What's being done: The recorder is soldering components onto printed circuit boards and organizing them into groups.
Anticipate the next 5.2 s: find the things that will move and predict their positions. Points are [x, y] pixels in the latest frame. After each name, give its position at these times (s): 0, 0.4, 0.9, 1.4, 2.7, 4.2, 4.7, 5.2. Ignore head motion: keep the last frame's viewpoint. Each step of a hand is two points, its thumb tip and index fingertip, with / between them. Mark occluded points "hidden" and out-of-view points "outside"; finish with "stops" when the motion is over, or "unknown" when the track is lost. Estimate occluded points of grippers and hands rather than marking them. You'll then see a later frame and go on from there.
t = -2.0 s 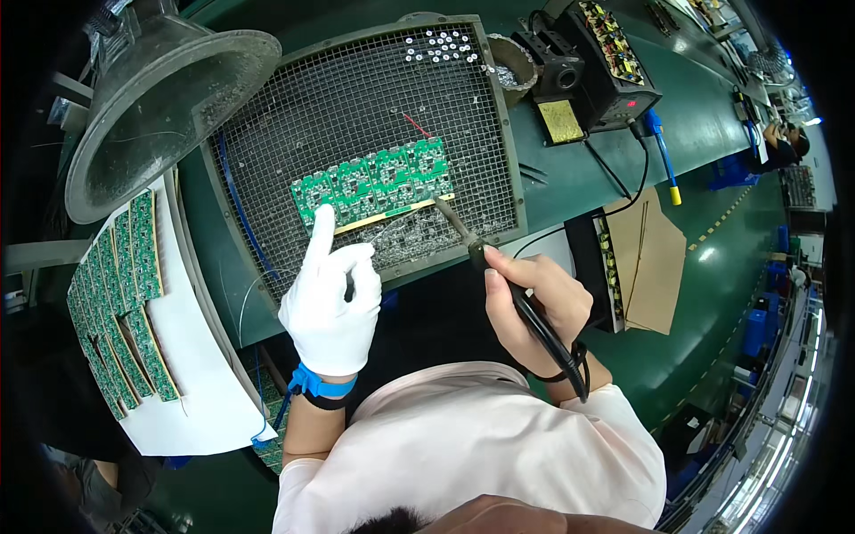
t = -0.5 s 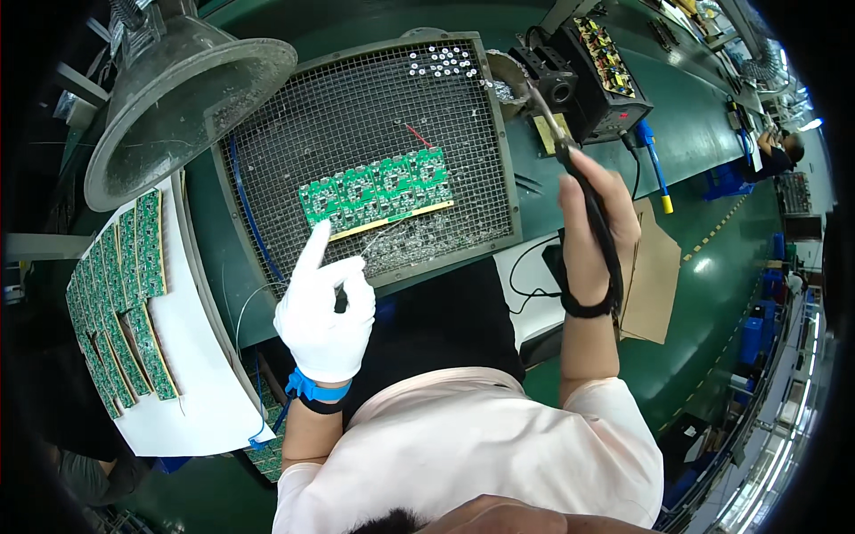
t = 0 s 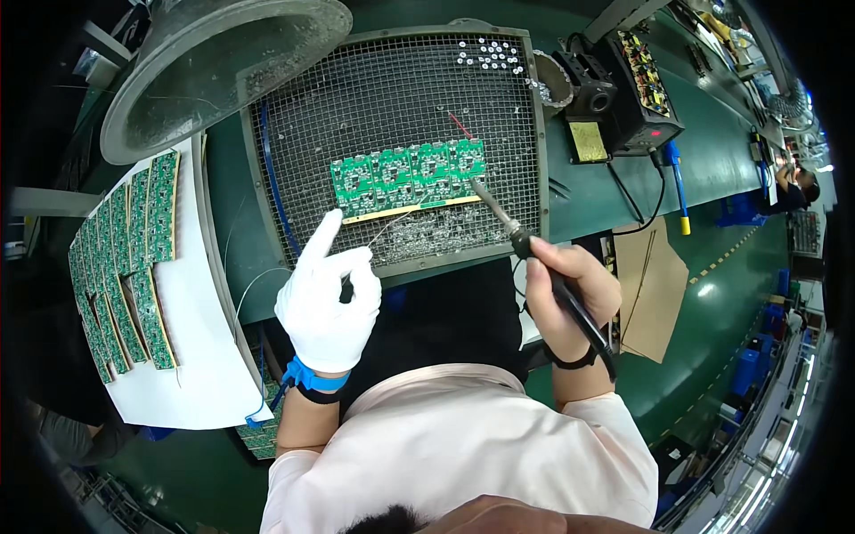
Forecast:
black-handled soldering iron: [545, 271] [507, 277] [492, 287] [488, 293] [606, 216] [481, 298] [494, 292] [544, 277]
thin silver solder wire: [375, 238] [377, 239] [379, 238] [383, 238] [386, 235] [396, 228] [402, 229] [410, 229]
left hand: [352, 262]/[353, 254] [360, 260]/[359, 252] [360, 261]/[361, 253] [366, 258]/[368, 252] [366, 253]/[368, 246] [380, 245]/[385, 239] stops
right hand: [537, 257]/[542, 236] [494, 268]/[495, 250] [477, 279]/[478, 259] [467, 287]/[473, 261] [591, 212]/[599, 185] [471, 286]/[474, 267] [484, 280]/[484, 257] [524, 266]/[519, 247]

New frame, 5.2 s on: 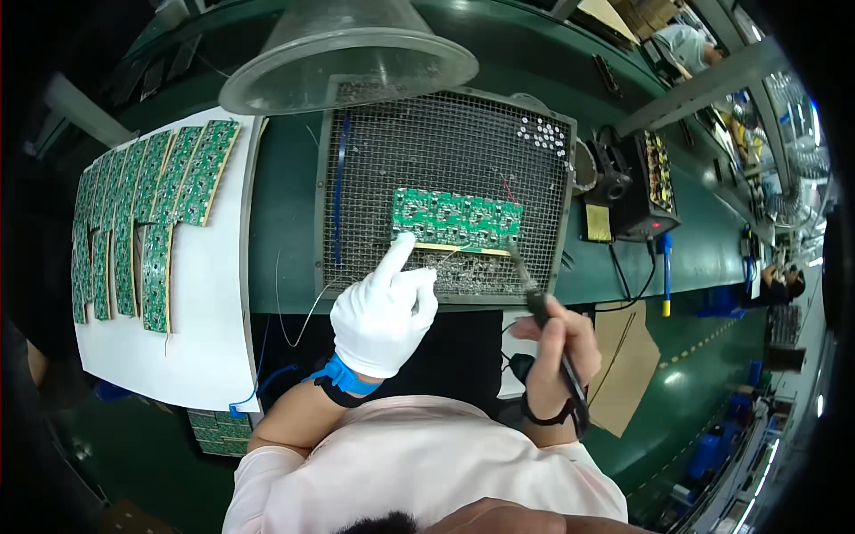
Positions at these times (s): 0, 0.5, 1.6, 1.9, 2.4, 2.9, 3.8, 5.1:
black-handled soldering iron: [548, 327] [588, 289] [498, 328] [492, 330] [524, 322] [516, 315] [462, 333] [480, 337]
thin silver solder wire: [440, 264] [410, 259] [419, 257] [415, 256] [397, 272] [395, 280] [401, 257] [282, 285]
left hand: [409, 274]/[415, 270] [404, 271]/[397, 278] [412, 268]/[403, 277] [398, 278]/[403, 265] [381, 286]/[377, 265] [385, 297]/[383, 270] [386, 276]/[393, 255] [371, 285]/[356, 260]
right hand: [532, 316]/[531, 298] [579, 279]/[583, 264] [486, 319]/[481, 305] [481, 322]/[474, 306] [502, 322]/[523, 298] [489, 319]/[513, 293] [447, 326]/[465, 306] [459, 331]/[481, 316]

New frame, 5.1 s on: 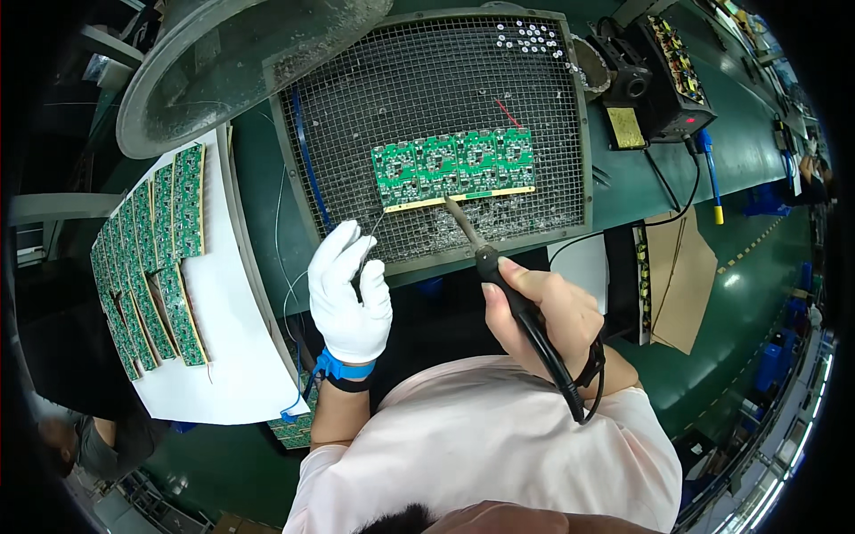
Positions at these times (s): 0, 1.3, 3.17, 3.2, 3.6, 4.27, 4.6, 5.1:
black-handled soldering iron: [512, 294] [509, 297] [527, 216] [534, 216] [592, 205] [559, 147] [573, 141] [621, 167]
green circuit board panel: [453, 168] [453, 168] [453, 168] [453, 168] [453, 168] [453, 168] [455, 166] [471, 226]
thin silver solder wire: [290, 290] [290, 290] [461, 294] [463, 293] [351, 208] [371, 259] [276, 286] [279, 273]
left hand: [386, 258]/[361, 237] [369, 250]/[365, 236] [435, 303]/[445, 282] [436, 307]/[446, 284] [346, 248]/[336, 227] [380, 289]/[367, 256] [370, 263]/[316, 217] [441, 282]/[351, 192]
right hand: [488, 289]/[507, 271] [485, 288]/[508, 269] [485, 280]/[513, 184] [488, 281]/[520, 180] [593, 221]/[586, 170] [531, 182]/[538, 133] [524, 208]/[536, 139] [546, 282]/[596, 167]

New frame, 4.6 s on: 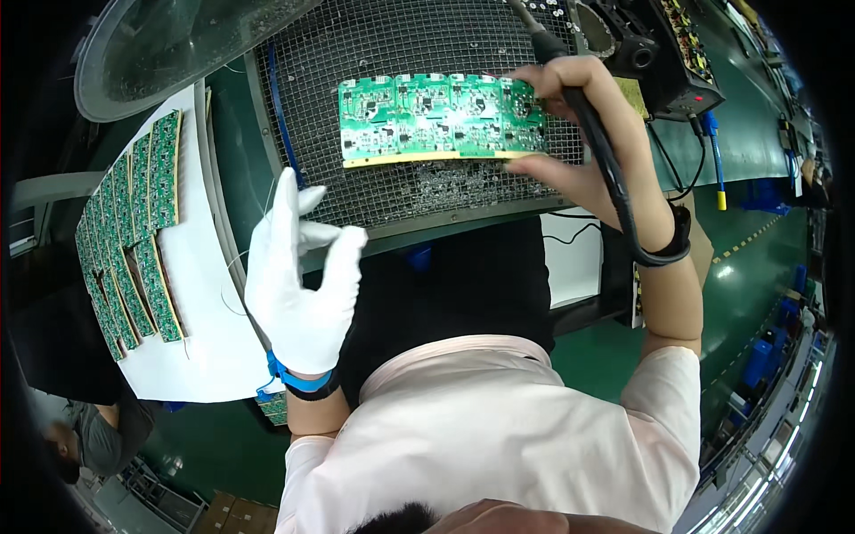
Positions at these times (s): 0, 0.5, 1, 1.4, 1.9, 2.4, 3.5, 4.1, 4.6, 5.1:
black-handled soldering iron: [574, 96] [631, 122] [583, 80] [595, 100] [574, 188] [565, 192] [562, 219] [542, 233] [535, 237] [642, 154]
green circuit board panel: [441, 119] [455, 179] [443, 121] [431, 114] stops
thin silver solder wire: [248, 252] [245, 236] [249, 202] [334, 177] [400, 218] [400, 216] [392, 223] stops
left hand: [345, 224]/[288, 175] [421, 245]/[321, 143] [398, 176]/[335, 105] [392, 186]/[369, 195] [429, 234]/[408, 254] [418, 233]/[408, 248] [424, 238]/[401, 257] [428, 236]/[406, 252] [428, 236]/[405, 253] [416, 238]/[405, 252]
right hand: [518, 168]/[533, 91] [541, 248]/[602, 118] [521, 159]/[544, 62] [566, 141]/[576, 68] [553, 188]/[549, 161] [548, 193]/[540, 166] [543, 214]/[538, 184] [525, 227]/[516, 201] [514, 235]/[516, 204] [634, 140]/[634, 108]

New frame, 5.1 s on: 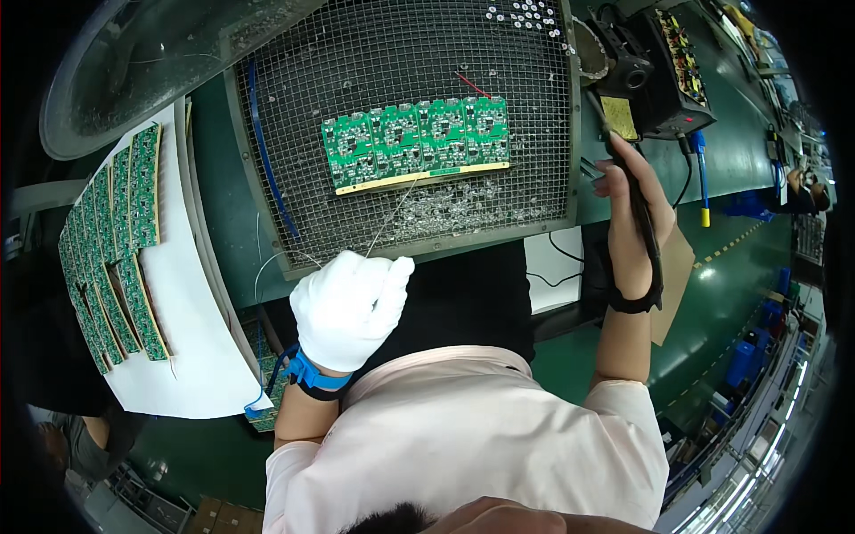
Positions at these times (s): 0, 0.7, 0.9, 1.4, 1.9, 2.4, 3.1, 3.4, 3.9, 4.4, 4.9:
black-handled soldering iron: [628, 180] [625, 155] [576, 129] [525, 109] [525, 109] [527, 109] [599, 69] hidden outside outside outside
green circuit board panel: [417, 143] [417, 143] [417, 143] [417, 142] [414, 142] [412, 140] [461, 90] outside outside hidden hidden
thin silver solder wire: [374, 242] [345, 241] [334, 240] [323, 241] [318, 235] [324, 234] [298, 219] [224, 244] [227, 243] [227, 241] [223, 255]
left hand: [398, 263]/[388, 276] [377, 261]/[366, 272] [368, 261]/[358, 269] [359, 260]/[349, 269] [352, 256]/[346, 261] [355, 258]/[355, 251] [330, 248]/[331, 244] [300, 213]/[299, 200] [299, 219]/[299, 201] [298, 218]/[303, 200] [275, 238]/[273, 221]
right hand: [621, 166]/[624, 134] [582, 143]/[588, 116] [521, 159]/[545, 108] [492, 167]/[496, 102] [488, 165]/[498, 98] [490, 172]/[498, 99] [549, 137]/[564, 58] unknown

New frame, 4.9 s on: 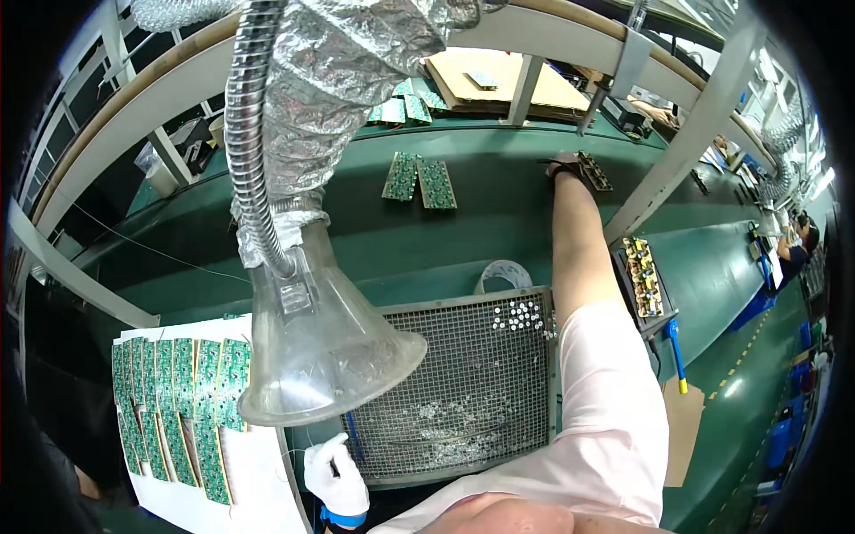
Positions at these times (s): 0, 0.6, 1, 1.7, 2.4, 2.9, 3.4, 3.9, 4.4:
black-handled soldering iron: [554, 162] [492, 150] [435, 149] [451, 216] [498, 485] [231, 463] [606, 430] [615, 348] [611, 346]
thin silver solder wire: [295, 450] [295, 448] [299, 447] [304, 447] [309, 431] [348, 393] [297, 436] [300, 434] [300, 428]
pair of green circuit board panels: [418, 180] [418, 180] [421, 181] [415, 276] outside [219, 484] [247, 475] stops
left hand: [337, 447]/[337, 436] [339, 445]/[340, 435] [353, 439]/[354, 429] [364, 434]/[363, 427] [370, 426]/[367, 419] [383, 419]/[380, 395] [348, 426]/[347, 416] [338, 428]/[338, 415] [337, 429]/[337, 416]
right hand: [549, 147]/[559, 153] [471, 164]/[489, 144] [422, 167]/[447, 139] [438, 185]/[437, 161] [487, 516]/[483, 492] [250, 499]/[238, 470] [595, 421]/[607, 412] [602, 349]/[607, 329] [606, 349]/[608, 325]

